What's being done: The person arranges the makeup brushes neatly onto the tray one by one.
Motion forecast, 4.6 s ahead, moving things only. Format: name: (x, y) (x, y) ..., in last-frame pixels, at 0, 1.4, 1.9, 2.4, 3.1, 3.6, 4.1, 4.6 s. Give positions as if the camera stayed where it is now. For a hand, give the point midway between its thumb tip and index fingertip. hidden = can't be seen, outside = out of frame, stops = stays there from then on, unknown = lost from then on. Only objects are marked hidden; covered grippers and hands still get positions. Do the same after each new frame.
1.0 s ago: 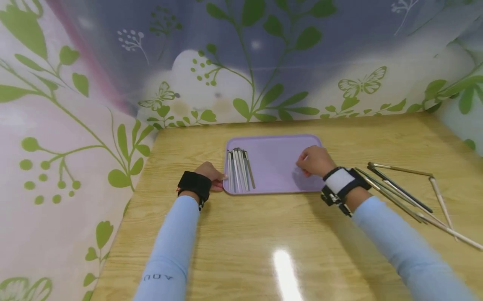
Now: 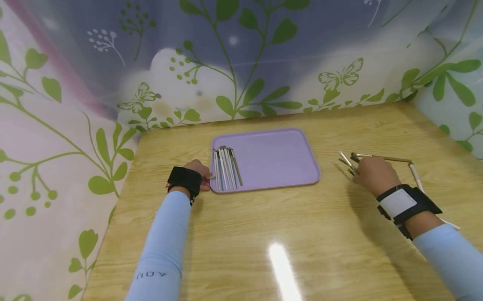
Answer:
green makeup brush with dark tip: hidden (375, 193) (374, 188) (330, 174) (245, 161) (243, 168) stops

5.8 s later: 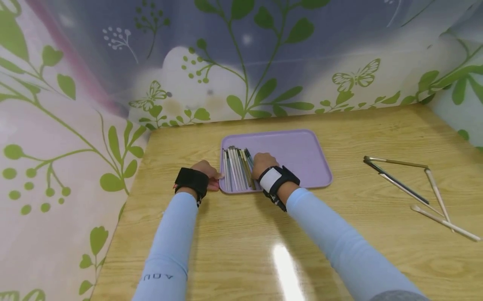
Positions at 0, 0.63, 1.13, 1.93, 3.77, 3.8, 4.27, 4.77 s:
cream makeup brush with pale bristles: (446, 223) (446, 223) (453, 223) hidden (259, 172) stops
thin white makeup brush: (411, 196) (411, 196) (411, 196) (411, 196) (411, 196) (411, 196) (426, 196) (379, 165)
right hand: (256, 173) (299, 174) (437, 220) unknown

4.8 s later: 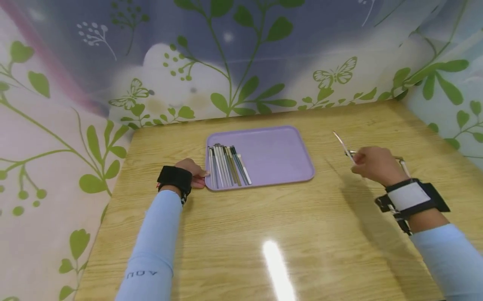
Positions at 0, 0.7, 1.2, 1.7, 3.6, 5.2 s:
thin white makeup brush: (352, 158) (246, 166) stops
black makeup brush: (373, 172) (373, 172) (363, 174) (354, 176) (248, 163) (248, 163)
thin gray-green makeup brush: hidden (370, 166) (370, 166) (370, 166) (348, 170) (253, 167)
bronze-handled makeup brush: (395, 157) (395, 157) (395, 157) (395, 157) (395, 157) (369, 156)
right hand: (337, 163) (250, 169) unknown

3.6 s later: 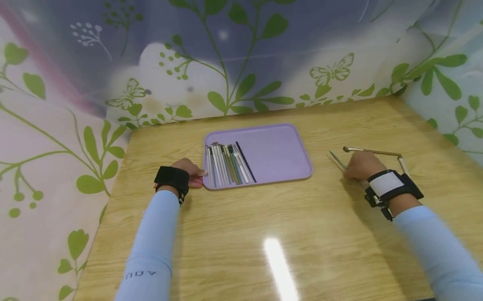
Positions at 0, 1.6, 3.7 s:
thin gray-green makeup brush: (345, 168) (251, 166) (251, 166)
bronze-handled makeup brush: (373, 151) (366, 154) (252, 162)
right hand: (343, 171) (366, 155) unknown

